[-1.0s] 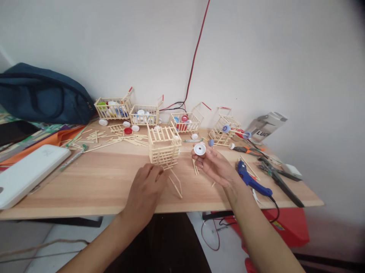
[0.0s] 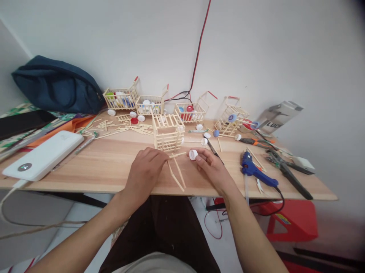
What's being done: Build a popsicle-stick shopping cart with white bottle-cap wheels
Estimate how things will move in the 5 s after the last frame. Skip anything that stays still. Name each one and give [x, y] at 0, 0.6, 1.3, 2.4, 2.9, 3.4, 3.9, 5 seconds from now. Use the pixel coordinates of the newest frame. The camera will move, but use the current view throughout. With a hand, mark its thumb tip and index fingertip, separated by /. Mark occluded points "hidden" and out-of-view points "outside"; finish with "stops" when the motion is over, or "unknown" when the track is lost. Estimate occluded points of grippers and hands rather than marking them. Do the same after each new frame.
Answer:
white bottle cap with printed top: [193, 155] [191, 157] [187, 158] [190, 108] hidden hidden hidden hidden
white bottle-cap wheel: [207, 135] [207, 135] [207, 135] [207, 135] [207, 135] [206, 135] [205, 134] [208, 153]
bent stick frame with wheel axle: [175, 167] [181, 173] [181, 174] [174, 169] [174, 165] [174, 164] [175, 163] [186, 168]
left hand: [165, 159]/[168, 160] [170, 164]/[174, 165] [171, 166]/[174, 166] [161, 163]/[165, 165] [160, 161]/[165, 161] [161, 160]/[165, 161] [161, 159]/[165, 160] [168, 163]/[174, 164]
right hand: [193, 155]/[191, 152] [194, 159]/[188, 153] [188, 162]/[187, 154] [189, 104]/[192, 106] [194, 103]/[194, 107] [209, 144]/[203, 137] [207, 135]/[209, 137] [212, 156]/[204, 149]

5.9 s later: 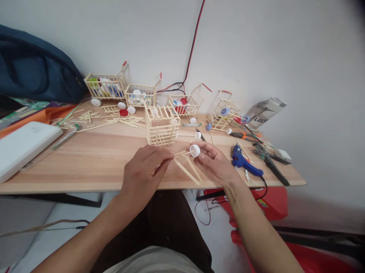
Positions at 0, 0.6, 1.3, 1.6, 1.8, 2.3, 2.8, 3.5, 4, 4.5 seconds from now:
white bottle-cap wheel: [195, 150] [191, 149] [185, 156] [186, 158] [186, 158] [185, 159] [182, 159] [184, 161] [190, 159] [181, 146]
bent stick frame with wheel axle: [185, 165] [176, 158] [163, 161] [159, 166] [158, 169] [157, 173] [153, 169] [164, 165] [176, 155] [168, 144]
left hand: [168, 158]/[173, 159] [164, 157]/[167, 158] [175, 162]/[175, 158] [175, 161]/[181, 160] [177, 162]/[186, 161] [178, 164]/[186, 165] [176, 163]/[183, 164] [179, 167]/[179, 165] [160, 166]/[165, 156] [152, 159]/[149, 151]
right hand: [197, 155]/[192, 146] [193, 155]/[190, 144] [188, 161]/[185, 150] [189, 163]/[183, 152] [188, 164]/[184, 153] [185, 164]/[183, 158] [187, 169]/[182, 148] [183, 169]/[180, 152] [188, 161]/[185, 156] [179, 149]/[178, 143]

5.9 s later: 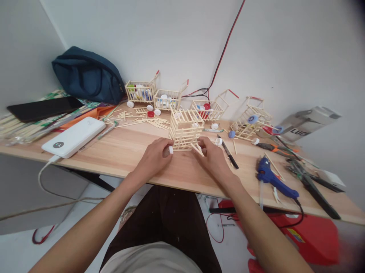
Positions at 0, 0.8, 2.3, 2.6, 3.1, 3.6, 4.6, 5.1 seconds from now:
white bottle-cap wheel: hidden [199, 155] [195, 157] [196, 157] [195, 158] hidden hidden [203, 147]
bent stick frame with wheel axle: [191, 148] [188, 163] [186, 147] [187, 147] [188, 148] [187, 147] [192, 140] [191, 140]
left hand: [168, 154]/[174, 146] [171, 151]/[175, 142] [182, 142]/[177, 144] [182, 142]/[178, 132] [183, 143]/[178, 134] [181, 142]/[177, 134] [180, 141]/[176, 132] [181, 138]/[179, 126]
right hand: [195, 150]/[196, 143] [197, 142]/[198, 140] [201, 144]/[202, 145] [200, 143]/[202, 145] [195, 149]/[193, 148] [192, 146]/[191, 149] [200, 139]/[197, 140] [197, 141]/[197, 141]

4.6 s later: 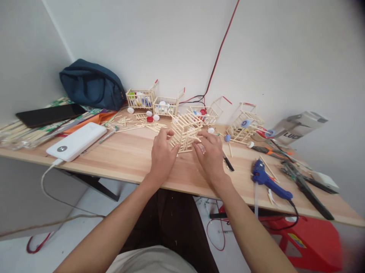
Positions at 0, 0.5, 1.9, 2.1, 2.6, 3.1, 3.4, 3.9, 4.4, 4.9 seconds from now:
left hand: [177, 145]/[173, 136] [178, 142]/[176, 131] [187, 137]/[189, 138] [187, 136]/[189, 137] [175, 135]/[179, 126] [175, 139]/[174, 128] [175, 142]/[175, 131] [177, 138]/[178, 129] [174, 139]/[172, 132] [183, 143]/[173, 138]

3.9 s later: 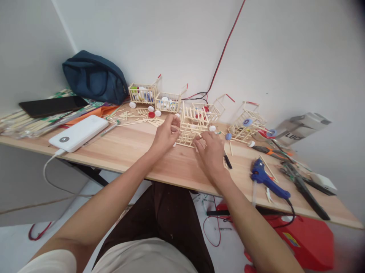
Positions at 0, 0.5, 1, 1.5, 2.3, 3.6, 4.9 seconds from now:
left hand: [177, 133]/[179, 125] [175, 135]/[173, 127] [183, 139]/[174, 134] [182, 138]/[174, 133] [181, 138]/[174, 132] [182, 137]/[175, 131] [188, 135]/[189, 136]
right hand: [197, 139]/[197, 141] [194, 140]/[195, 144] [193, 141]/[195, 144] [194, 138]/[199, 141] [191, 134]/[201, 127] [192, 135]/[191, 130] [192, 137]/[192, 132]

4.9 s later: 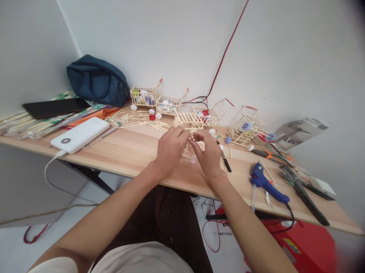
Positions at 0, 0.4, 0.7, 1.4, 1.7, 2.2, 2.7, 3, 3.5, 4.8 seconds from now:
bent stick frame with wheel axle: [188, 149] [187, 153] [188, 150] [184, 150] [185, 151] [186, 152] [186, 150] [185, 150] [188, 145] [188, 139]
left hand: [188, 138]/[189, 139] [188, 140]/[190, 141] [188, 140]/[189, 141] [183, 141]/[185, 144] [183, 141]/[184, 144] [184, 143]/[187, 144] [185, 143]/[188, 144] [184, 143]/[188, 145] [181, 140]/[187, 137] [177, 137]/[175, 128]
right hand: [192, 140]/[192, 135] [191, 144]/[190, 143] [191, 143]/[190, 142] [185, 145]/[181, 146] [185, 145]/[181, 147] [188, 145]/[186, 143] [190, 142]/[187, 143] [190, 143]/[186, 143] [192, 140]/[188, 139] [192, 135]/[192, 133]

